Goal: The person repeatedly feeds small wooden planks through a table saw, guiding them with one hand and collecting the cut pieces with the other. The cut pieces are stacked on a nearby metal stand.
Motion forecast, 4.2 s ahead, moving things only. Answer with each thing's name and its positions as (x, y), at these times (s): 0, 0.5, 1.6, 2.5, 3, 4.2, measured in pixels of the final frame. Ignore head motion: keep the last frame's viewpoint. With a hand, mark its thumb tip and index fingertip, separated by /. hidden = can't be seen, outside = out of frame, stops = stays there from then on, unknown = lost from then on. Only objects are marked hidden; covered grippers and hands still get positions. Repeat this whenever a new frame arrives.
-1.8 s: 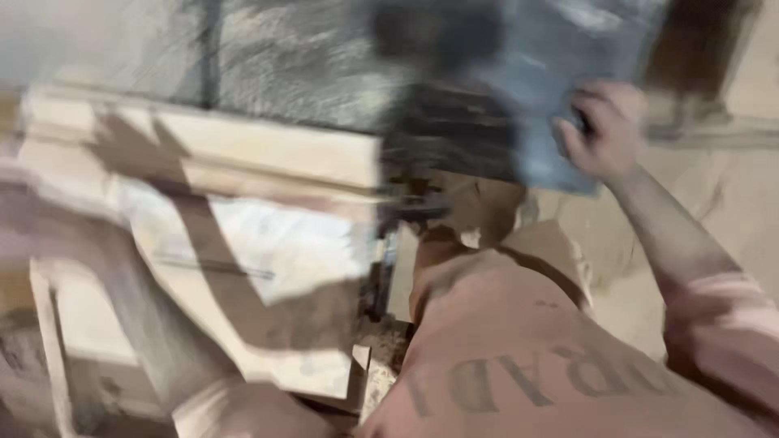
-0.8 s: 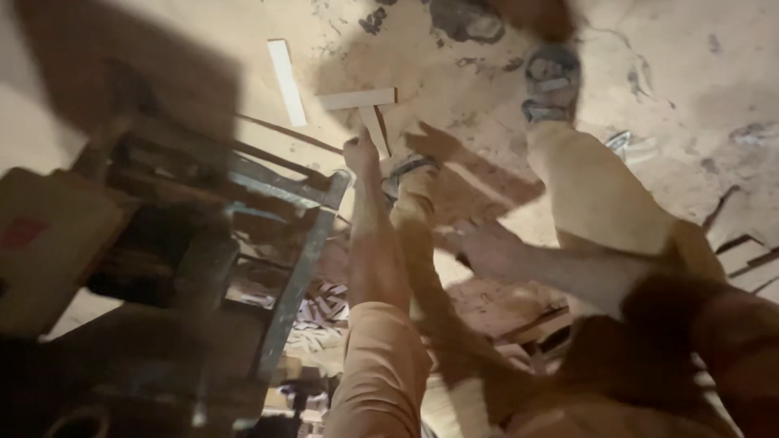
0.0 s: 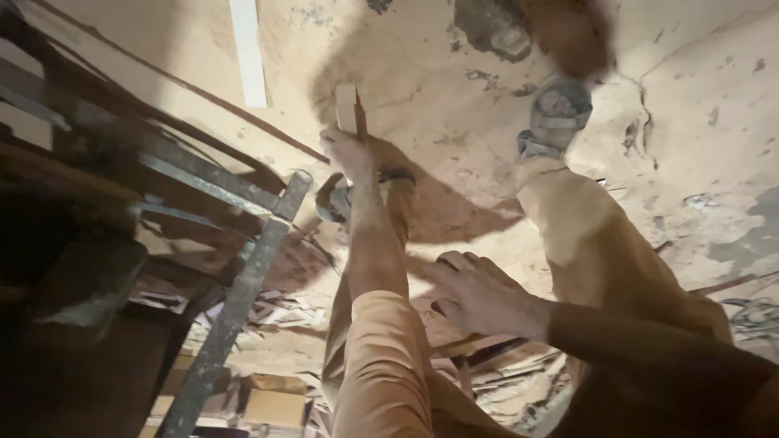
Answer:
small pale wooden plank: (248, 49) (249, 69) hidden outside outside outside
small pale wooden plank: (347, 112) (251, 60) outside outside outside hidden
small pale wooden plank: (349, 119) (250, 52) hidden outside outside outside
left hand: (360, 130)/(330, 130) (264, 65)/(223, 62) outside outside outside outside
right hand: (443, 306)/(412, 259) (436, 303)/(421, 262) outside outside outside outside

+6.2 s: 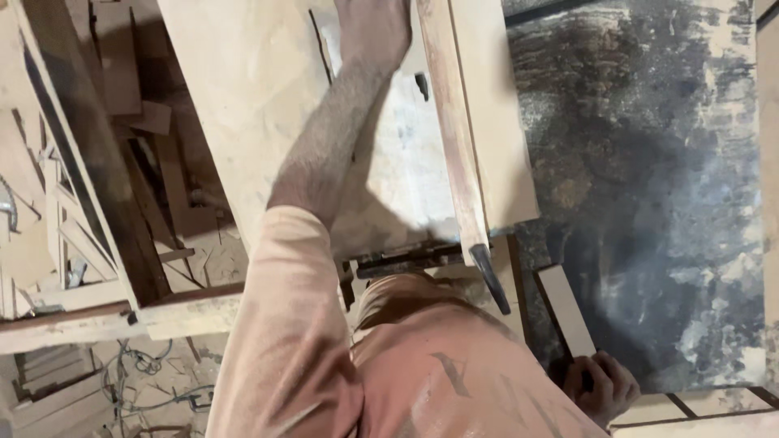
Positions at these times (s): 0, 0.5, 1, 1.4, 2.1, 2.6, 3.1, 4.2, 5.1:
small pale wooden plank: (567, 314) (585, 278) (433, 192) (440, 147) (417, 45) hidden hidden hidden hidden
right hand: (580, 358)/(589, 358) (585, 332)/(595, 325) (441, 246)/(460, 237) (518, 275)/(545, 255) (601, 344)/(628, 339) (599, 349)/(626, 345) (602, 407)/(618, 416) outside outside

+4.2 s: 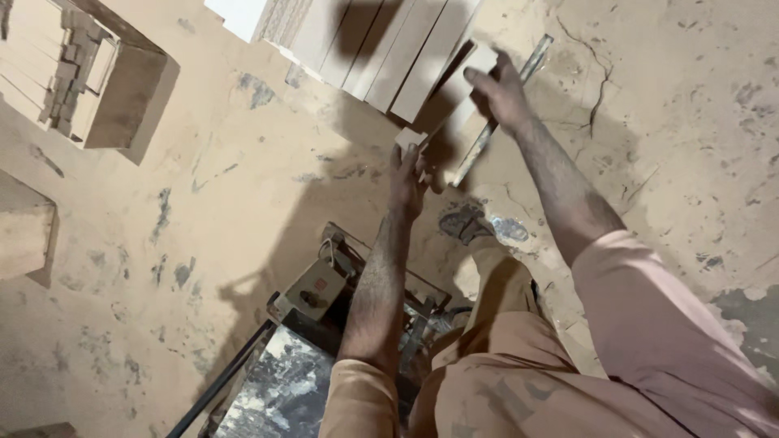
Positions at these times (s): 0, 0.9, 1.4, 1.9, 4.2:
bundle of wooden planks: (448, 102) (482, 149) (419, 286) (350, 416) (310, 420)
left hand: (414, 141)/(402, 139) (487, 194)/(443, 179) (391, 303)/(384, 289) (364, 437)/(341, 437) unknown
right hand: (462, 65)/(483, 37) (499, 133)/(468, 127) (435, 232)/(428, 241) (365, 326)/(365, 317) (362, 380)/(318, 345)

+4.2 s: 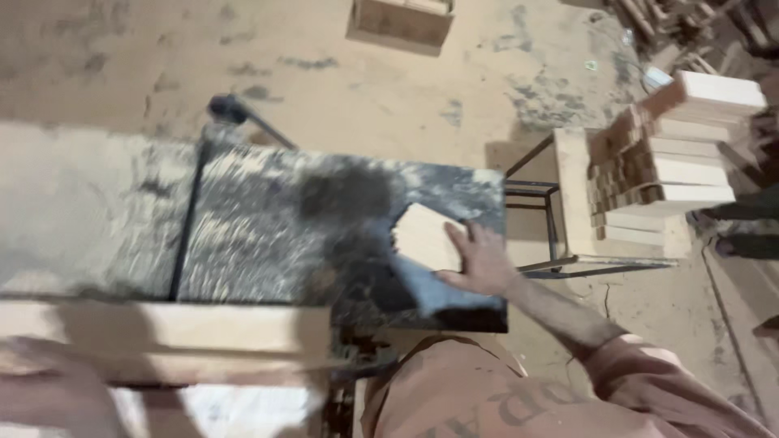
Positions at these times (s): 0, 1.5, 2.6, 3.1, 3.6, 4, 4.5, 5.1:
bundle of wooden planks: (431, 240) (420, 220) (421, 210) (415, 216) (408, 223) (402, 225) (399, 218) (403, 217)
small pale wooden plank: hidden (266, 373) (145, 369) (57, 357) outside hidden hidden hidden
small pale wooden plank: hidden hidden hidden hidden hidden (383, 245) (391, 245) (259, 362)
right hand: (438, 276)/(449, 224) (429, 251)/(422, 196) (433, 238)/(429, 190) (416, 247)/(421, 192) (426, 262)/(426, 211) (422, 273)/(419, 228) (420, 257)/(412, 218) (421, 249)/(412, 213)

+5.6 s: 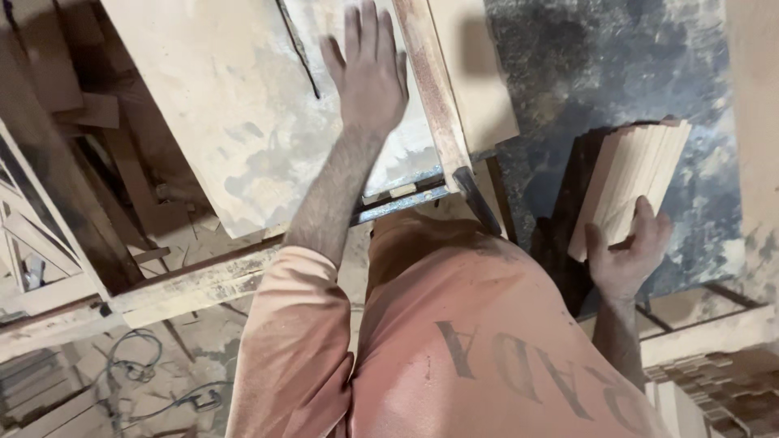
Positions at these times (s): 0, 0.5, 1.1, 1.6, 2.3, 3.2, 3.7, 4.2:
bundle of wooden planks: (629, 186) (626, 190) (603, 192) (610, 171) (618, 169) (635, 179) (631, 178) (621, 177)
small pale wooden plank: (392, 55) outside outside outside hidden hidden hidden hidden
small pale wooden plank: hidden hidden hidden (564, 167) (400, 102) outside outside outside
left hand: (400, 53)/(380, 13) outside outside (565, 189)/(567, 141) (380, 107)/(362, 70) outside outside (590, 126)/(597, 123)
right hand: (589, 227)/(641, 204) (584, 236)/(637, 213) (559, 236)/(613, 219) (552, 222)/(604, 204) (577, 210)/(619, 196) (597, 213)/(645, 199) (588, 213)/(640, 197) (572, 220)/(633, 203)

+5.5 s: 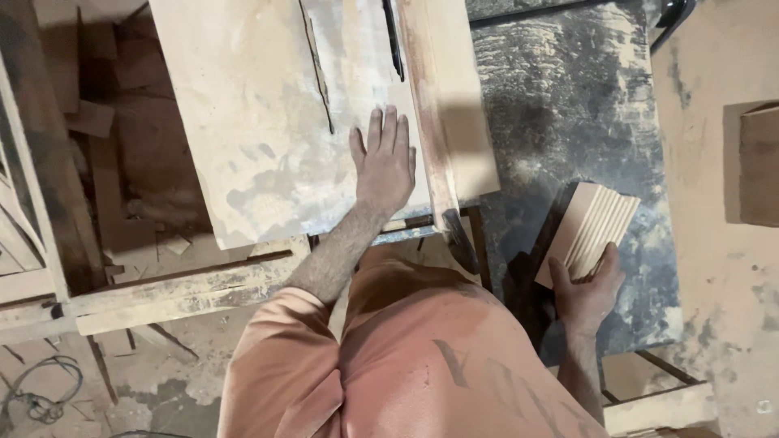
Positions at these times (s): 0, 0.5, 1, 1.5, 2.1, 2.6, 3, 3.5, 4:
bundle of wooden planks: (590, 234) (597, 238) (589, 249) (564, 276) (567, 238) (570, 263) (573, 274) (573, 280) (576, 239)
small pale wooden plank: (409, 140) (390, 33) hidden hidden hidden hidden hidden hidden hidden
small pale wooden plank: hidden hidden hidden (554, 269) (405, 149) (404, 120) (388, 30) outside outside
left hand: (409, 150)/(398, 118) (395, 39)/(382, 4) unknown
right hand: (552, 263)/(612, 247) (559, 260)/(618, 249) (569, 270)/(584, 261) (552, 311)/(537, 278) (558, 277)/(593, 244) (548, 302)/(594, 291) (554, 311)/(621, 311) (558, 316)/(599, 311) (570, 266)/(561, 254)

